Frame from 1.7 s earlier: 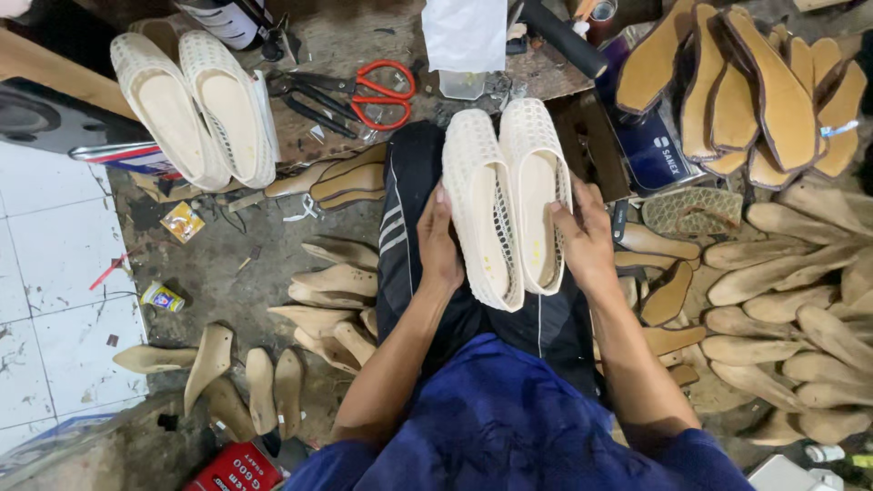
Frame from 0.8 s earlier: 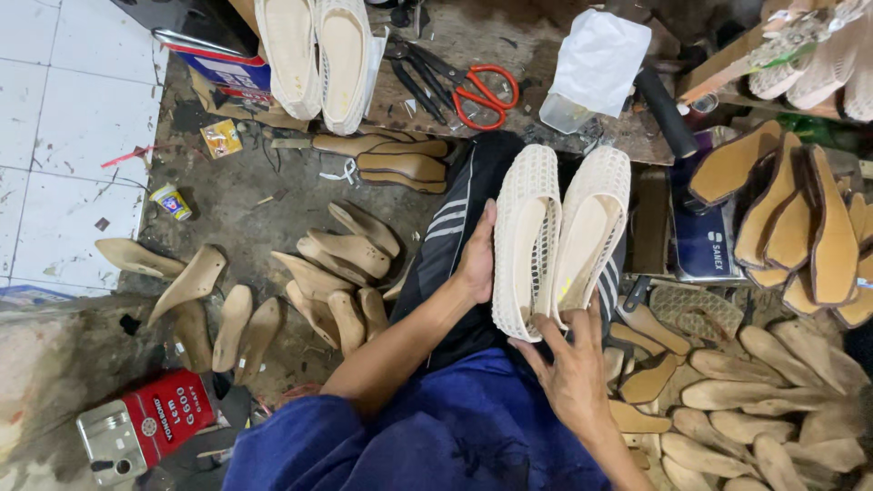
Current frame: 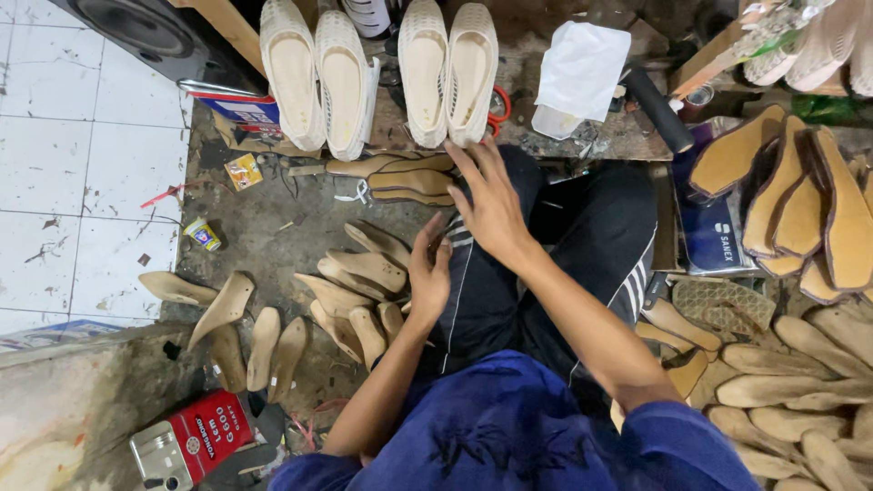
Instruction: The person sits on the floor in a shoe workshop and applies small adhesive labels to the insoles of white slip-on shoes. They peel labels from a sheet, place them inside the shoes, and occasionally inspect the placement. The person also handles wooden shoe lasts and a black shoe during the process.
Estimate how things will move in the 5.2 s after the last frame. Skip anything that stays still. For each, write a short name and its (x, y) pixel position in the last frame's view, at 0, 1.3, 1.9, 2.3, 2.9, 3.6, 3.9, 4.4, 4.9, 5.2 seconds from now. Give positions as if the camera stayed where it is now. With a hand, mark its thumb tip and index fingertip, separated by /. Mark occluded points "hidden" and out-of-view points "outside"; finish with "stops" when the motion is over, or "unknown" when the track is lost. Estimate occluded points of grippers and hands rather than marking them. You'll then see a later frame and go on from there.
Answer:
white label sheet: (371, 98) (371, 98) (371, 98) (371, 98) hidden hidden (375, 55) (455, 86) (547, 179) (529, 185)
left hand: (449, 242)/(441, 215) (502, 213)/(468, 171) (505, 213)/(471, 170) (472, 157)/(463, 113) (509, 188)/(491, 148) (418, 127)/(395, 97) (384, 74)/(374, 72) (429, 94)/(435, 66) (515, 205)/(530, 171) (505, 189)/(534, 176)
right hand: (455, 192)/(453, 149) (590, 267)/(667, 241) (605, 226)/(687, 197) (608, 222)/(684, 191) (613, 215)/(683, 186) (619, 205)/(688, 175) (621, 206)/(690, 177) (626, 197)/(701, 160) (582, 184)/(583, 172) (577, 190)/(569, 185)

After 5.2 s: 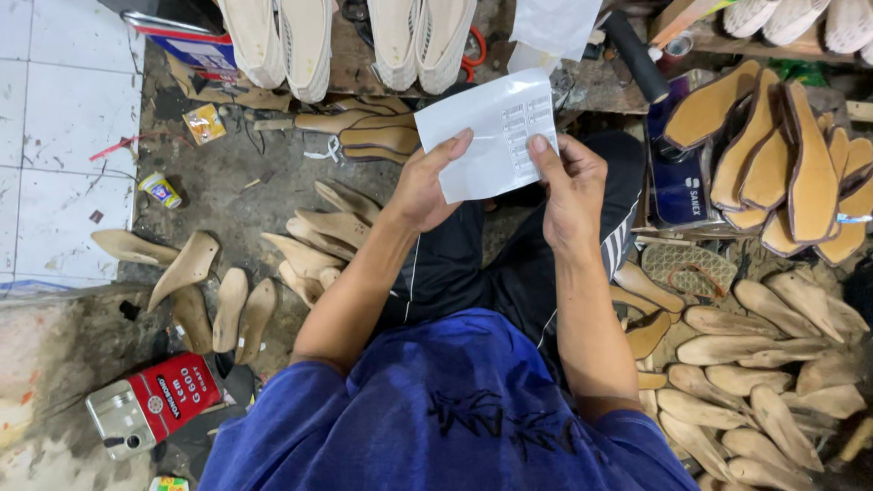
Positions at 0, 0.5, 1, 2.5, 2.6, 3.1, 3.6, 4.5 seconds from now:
white woven slip-on shoe: (394, 33) (394, 33) (394, 33) (394, 33) (394, 33) (394, 33) (374, 30) (568, 182)
white woven slip-on shoe: (445, 35) (445, 35) (445, 35) (445, 35) (445, 35) (445, 35) (439, 34) (615, 220)
white label sheet: (487, 135) (478, 164) (454, 174) (446, 160) (441, 157) (437, 166) stops
small adhesive label: hidden hidden hidden hidden hidden (575, 162) (579, 168) (598, 230)
small adhesive label: hidden hidden hidden (501, 86) (501, 90) (640, 137) (649, 144) (694, 189)
left hand: (461, 137)/(493, 127) (450, 166)/(486, 153) (422, 156)/(466, 150) (421, 153)/(450, 143) (419, 152)/(443, 147) (396, 78)/(381, 56) (416, 9)/outside (574, 239)/(565, 232)
right hand: (534, 140)/(527, 136) (527, 144)/(536, 119) (503, 150)/(509, 132) (478, 149)/(509, 95) (481, 151)/(512, 102) (573, 177)/(635, 150) (582, 180)/(645, 160) (618, 236)/(696, 207)

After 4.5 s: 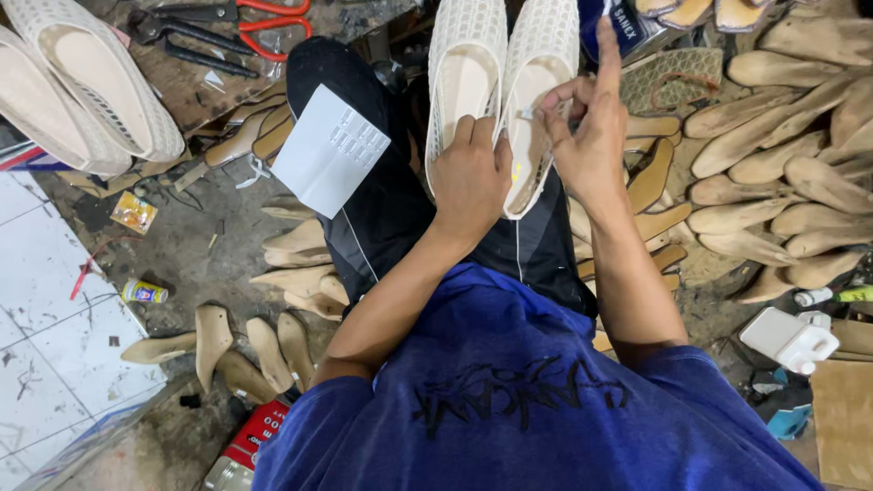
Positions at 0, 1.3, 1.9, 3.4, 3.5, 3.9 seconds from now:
white woven slip-on shoe: (464, 85) (487, 83) (485, 78) (473, 41) (479, 46) (486, 43)
white woven slip-on shoe: (537, 95) (565, 61) (566, 77) (553, 59) (550, 72) (556, 69)
small adhesive label: (527, 115) hidden hidden hidden (537, 84) (540, 80)
small adhesive label: (606, 8) (492, 94) hidden (467, 48) stops
left hand: (506, 140)/(493, 138) (546, 192)/(545, 156) (536, 215)/(545, 194) (520, 199)/(507, 179) (524, 201)/(512, 160) (487, 157)/(425, 84)
right hand: (554, 107)/(615, 31) (505, 92)/(514, 81) (499, 76)/(508, 71) (542, 126)/(578, 65) (536, 136)/(568, 74) (536, 156)/(544, 109)

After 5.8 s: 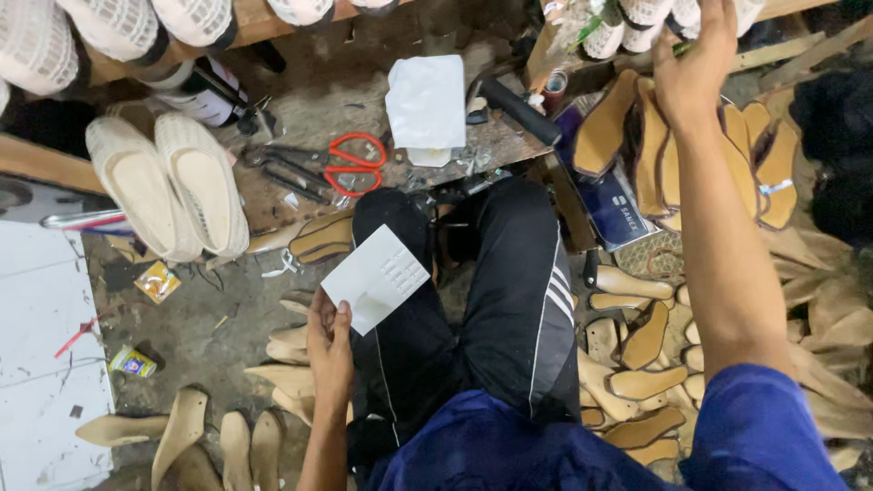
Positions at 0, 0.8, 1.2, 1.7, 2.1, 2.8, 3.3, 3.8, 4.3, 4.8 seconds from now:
cream woven slip-on shoe: (142, 188) (142, 188) (142, 188) (142, 188) (142, 188) (142, 188) (142, 188) (155, 202) (181, 233) (517, 235)
cream woven slip-on shoe: (202, 185) (202, 185) (202, 185) (202, 185) (202, 185) (202, 185) (202, 185) (206, 180) (254, 193) (553, 258)
white label sheet: (374, 278) (417, 266) (418, 268) (419, 268) (412, 259) (388, 277) (347, 296) (338, 309) stops
small adhesive label: hidden hidden hidden hidden hidden hidden (507, 204) (540, 197) hidden hidden
small adhesive label: hidden hidden hidden hidden hidden (453, 220) (576, 170) (605, 180) (523, 178) (568, 190)
left hand: (342, 307)/(323, 288) (397, 268)/(420, 243) (408, 277)/(420, 253) (415, 276)/(427, 252) (406, 270)/(418, 244) (407, 262)/(426, 240) (367, 258)/(308, 240) (206, 224)/(170, 223) (259, 283)/(240, 284) (461, 361)/(424, 262)
right hand: (648, 55)/(677, 24) (465, 264)/(506, 184) (465, 254)/(469, 231) (463, 247)/(470, 230) (467, 256)/(470, 246) (445, 249)/(455, 225) (507, 230)/(571, 193) (539, 221)/(605, 193) (437, 260)/(527, 193) (514, 287)/(644, 214)

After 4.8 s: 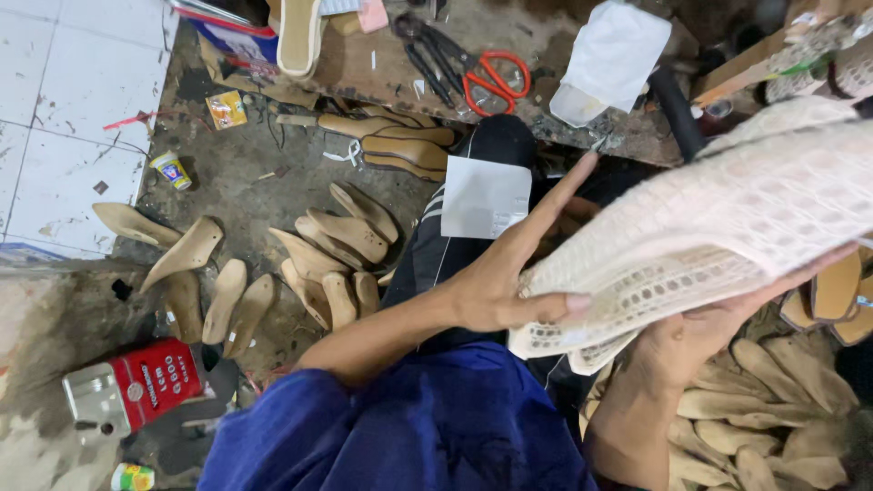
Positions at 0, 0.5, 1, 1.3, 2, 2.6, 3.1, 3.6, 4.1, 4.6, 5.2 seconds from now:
cream woven slip-on shoe: (723, 205) (502, 194) (529, 217) (526, 205) (526, 210) (568, 219) (576, 219) (539, 196) (537, 177) (716, 244) outside
cream woven slip-on shoe: (709, 252) (656, 242) (632, 239) (608, 232) (612, 231) (675, 192) (680, 186) (624, 204) (625, 164) (763, 235) outside
white label sheet: (486, 198) (486, 198) (486, 198) (486, 198) (486, 198) (486, 198) (486, 198) (486, 198) (486, 198) (486, 198) (468, 212)
small adhesive label: hidden hidden hidden (731, 219) (623, 238) hidden hidden (615, 208) hidden hidden hidden
small adhesive label: (749, 200) (805, 235) (785, 219) outside (767, 167) (565, 228) (563, 227) (527, 201) (523, 191) hidden hidden
left hand: (569, 302)/(575, 196) (441, 193)/(485, 179) (475, 179)/(547, 183) (466, 174)/(542, 167) (457, 187)/(535, 180) (504, 181)/(583, 193) (511, 186)/(585, 195) (478, 167)/(556, 166) (467, 162)/(533, 142) (611, 228)/(639, 173) (431, 217)/(410, 173)
right hand: (647, 262)/(829, 254) (644, 277)/(795, 244) (621, 267)/(765, 236) (665, 269)/(843, 259) (628, 240)/(763, 195) (583, 244)/(596, 233) (571, 240)/(586, 232) (660, 242)/(660, 219) (522, 296)/(558, 226) (683, 380)/(709, 365) outside

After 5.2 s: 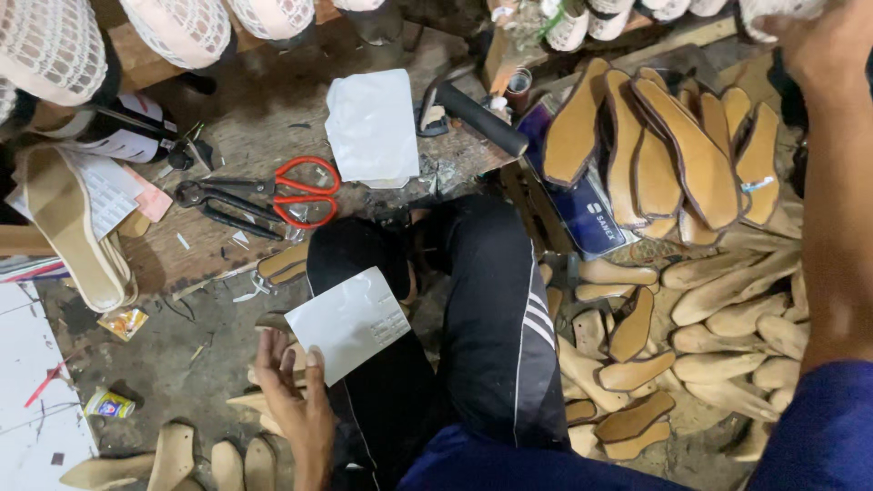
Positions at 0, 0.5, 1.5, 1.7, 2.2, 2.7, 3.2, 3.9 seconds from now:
white label sheet: (348, 325) (338, 323) (176, 244) (179, 256) stops
black-soled white shoe on a wooden last: hidden hidden hidden outside outside (431, 236) (485, 262) (474, 271)
left hand: (313, 355)/(267, 330) (324, 344)/(320, 342) (233, 259)/(198, 237) unknown

